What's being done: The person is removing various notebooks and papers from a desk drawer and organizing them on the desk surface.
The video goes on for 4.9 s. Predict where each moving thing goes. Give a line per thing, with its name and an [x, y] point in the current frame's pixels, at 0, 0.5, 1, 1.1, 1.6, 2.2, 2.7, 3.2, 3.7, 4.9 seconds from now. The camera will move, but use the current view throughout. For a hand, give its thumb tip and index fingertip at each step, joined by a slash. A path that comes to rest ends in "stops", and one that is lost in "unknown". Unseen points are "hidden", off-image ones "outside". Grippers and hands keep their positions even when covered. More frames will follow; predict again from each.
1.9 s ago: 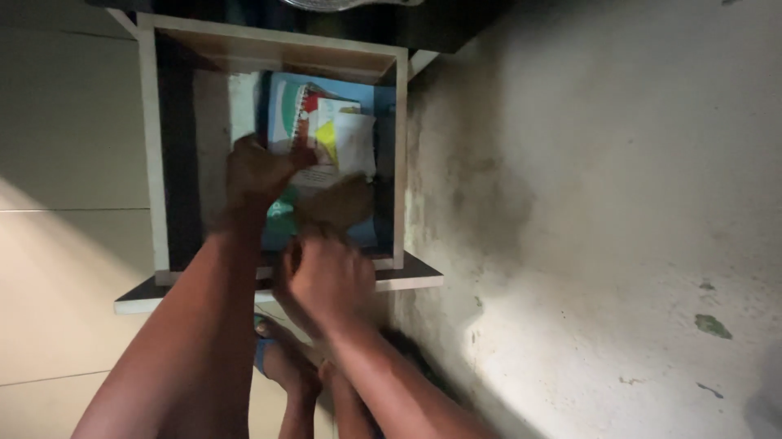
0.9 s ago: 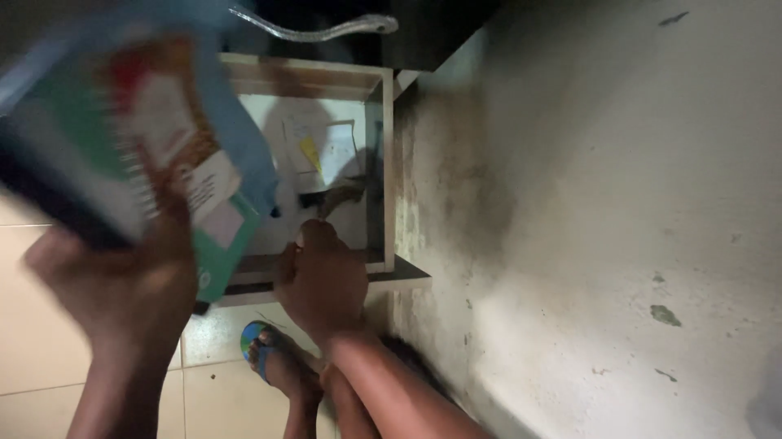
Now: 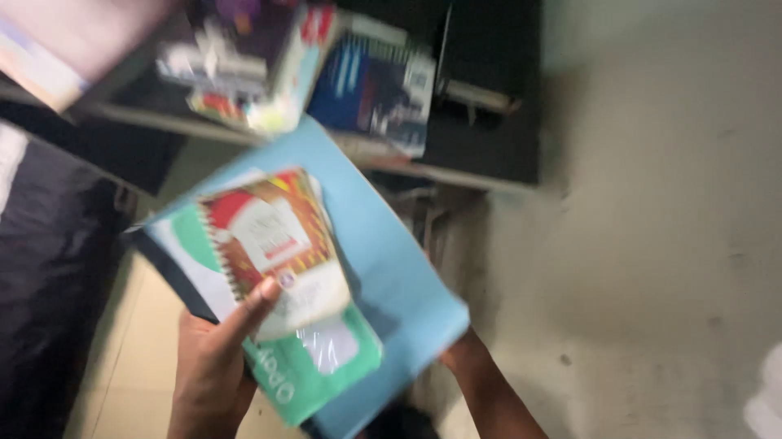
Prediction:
light blue bound document: [320, 274] [247, 320] [90, 328] [57, 290] outside [87, 50] stops
green OPay envelope: [287, 329] [163, 425] outside outside outside [31, 44] stops
small Christmas spiral notebook: [275, 250] [232, 251] [101, 213] [69, 173] outside outside stops
torn brown cardboard piece: hidden hidden hidden hidden [377, 266] [377, 266] [377, 266] [377, 266] [381, 254] [341, 257]
bunch of white and yellow paper slips: [371, 245] [371, 245] [371, 245] [371, 245] [371, 245] [371, 245] [371, 245] [371, 245] [371, 246] [352, 232]
left hand: [272, 288]/[262, 245] [108, 325]/[152, 271] outside outside outside [71, 260]/[77, 264] [262, 401]/[261, 389] [365, 302]/[364, 291] [358, 259]/[339, 241] [359, 249]/[348, 235]
right hand: [396, 282]/[387, 269] [257, 353]/[251, 270] [47, 381]/[102, 319] [31, 379]/[83, 320] [208, 394]/[228, 357] outside [483, 425]/[472, 417] [400, 306]/[402, 300] [383, 265]/[403, 250] [379, 283]/[383, 284]

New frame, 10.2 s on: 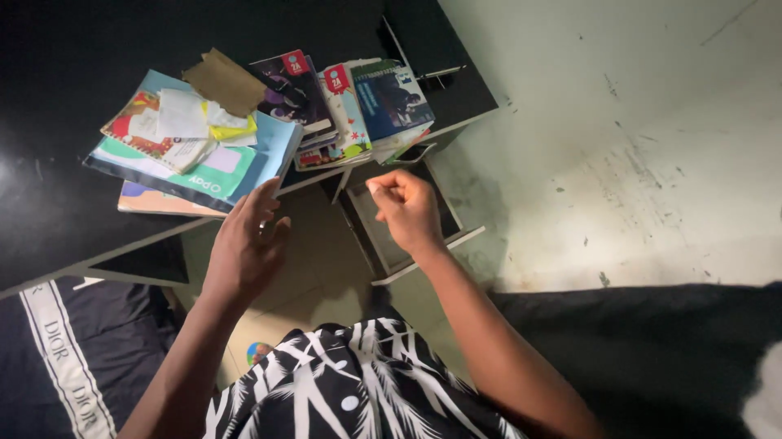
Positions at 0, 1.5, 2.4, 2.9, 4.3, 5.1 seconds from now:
black drawer with silver handle: [409, 156] [409, 156] [422, 199] [417, 207] [407, 195] [409, 180]
left hand: [285, 223]/[275, 179] [502, 325]/[480, 295] [528, 319]/[504, 290] [537, 319]/[510, 290] [526, 326]/[495, 298] [509, 320]/[497, 302]
right hand: [373, 185]/[375, 190] [585, 254]/[568, 257] [474, 224]/[466, 207] [471, 254]/[453, 224] [453, 228]/[446, 202] [508, 265]/[500, 251]

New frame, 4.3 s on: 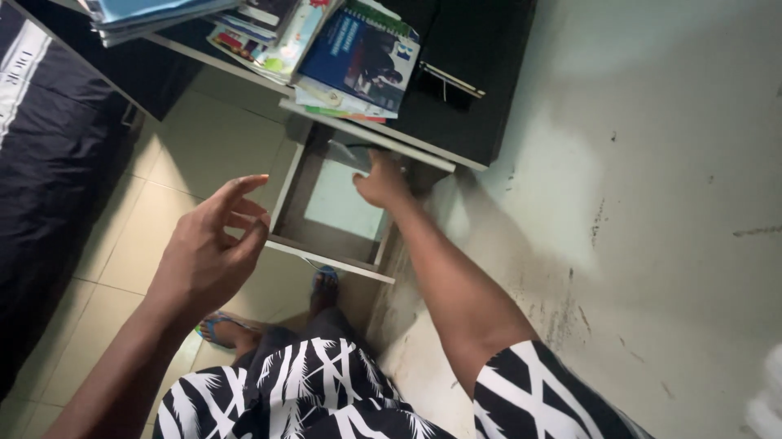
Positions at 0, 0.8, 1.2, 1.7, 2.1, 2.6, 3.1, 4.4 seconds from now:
light blue bound document: [153, 12] [153, 12] [153, 12] [153, 12] [153, 12] [153, 12] [153, 12] outside
black drawer with silver handle: [364, 146] [375, 134] [375, 134] [375, 134] [375, 134] [375, 134] [375, 134] hidden
left hand: [262, 228]/[264, 181] [247, 203]/[262, 185] [156, 186]/[174, 162] outside outside outside outside outside
right hand: [355, 175]/[371, 151] [353, 223]/[360, 208] [359, 237]/[350, 234] [251, 258]/[243, 258] [205, 183]/[188, 173] outside outside outside

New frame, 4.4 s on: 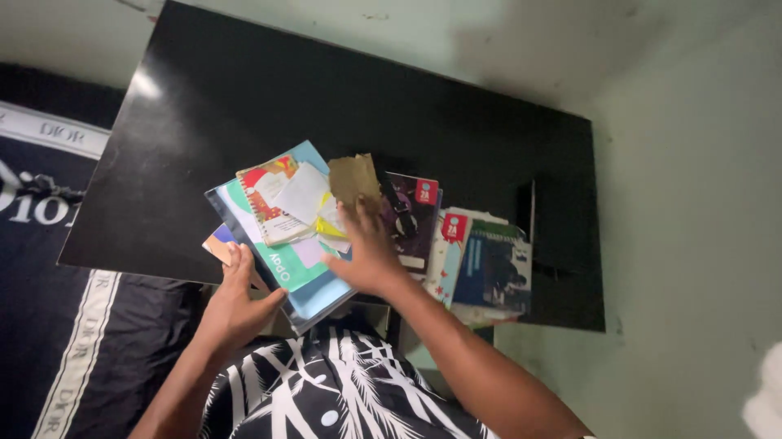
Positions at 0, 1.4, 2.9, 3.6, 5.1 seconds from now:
light blue bound document: [293, 241] [298, 189] [311, 171] [301, 132] [283, 232]
white printed sheets: hidden hidden hidden [191, 263] [224, 293]
left hand: [282, 289]/[239, 246] [259, 244]/[227, 159] [255, 242]/[271, 228] [175, 101]/[188, 105] [209, 214]/[203, 211]
right hand: [328, 254]/[346, 199] [298, 264]/[342, 225] [311, 261]/[314, 225] [296, 165]/[319, 159] [247, 314]/[282, 246]

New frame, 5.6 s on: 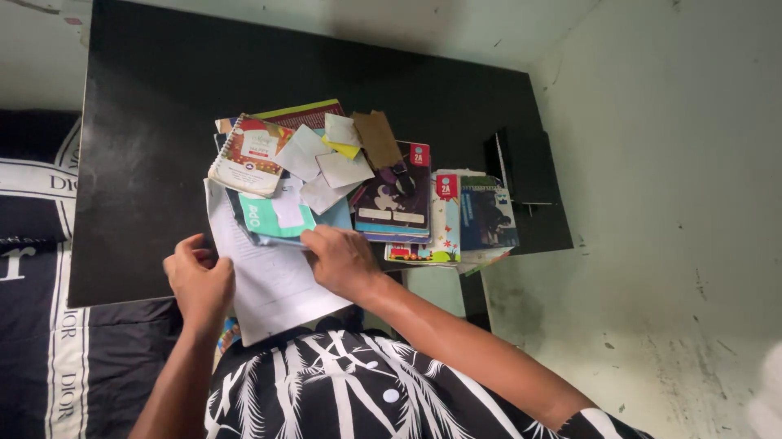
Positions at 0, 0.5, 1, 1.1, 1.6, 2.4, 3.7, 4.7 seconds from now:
light blue bound document: [293, 210] [292, 202] [274, 223] [271, 234] [285, 235] [233, 164] [271, 171] [180, 185]
white printed sheets: [275, 271] [242, 243] [239, 281] [236, 293] [268, 309] [186, 271] [325, 280] [250, 197]
left hand: [228, 251]/[213, 238] [175, 204]/[171, 200] [190, 203]/[184, 207] [190, 200]/[185, 198] [227, 208]/[222, 192] [192, 108]/[188, 131] [198, 140]/[195, 136] [228, 222]/[221, 209]
right hand: [315, 251]/[308, 245] [316, 249]/[294, 227] [296, 271]/[265, 254] [294, 287]/[260, 267] [301, 285]/[264, 269] [308, 245]/[326, 206] [364, 213]/[348, 183] [311, 275]/[291, 217]

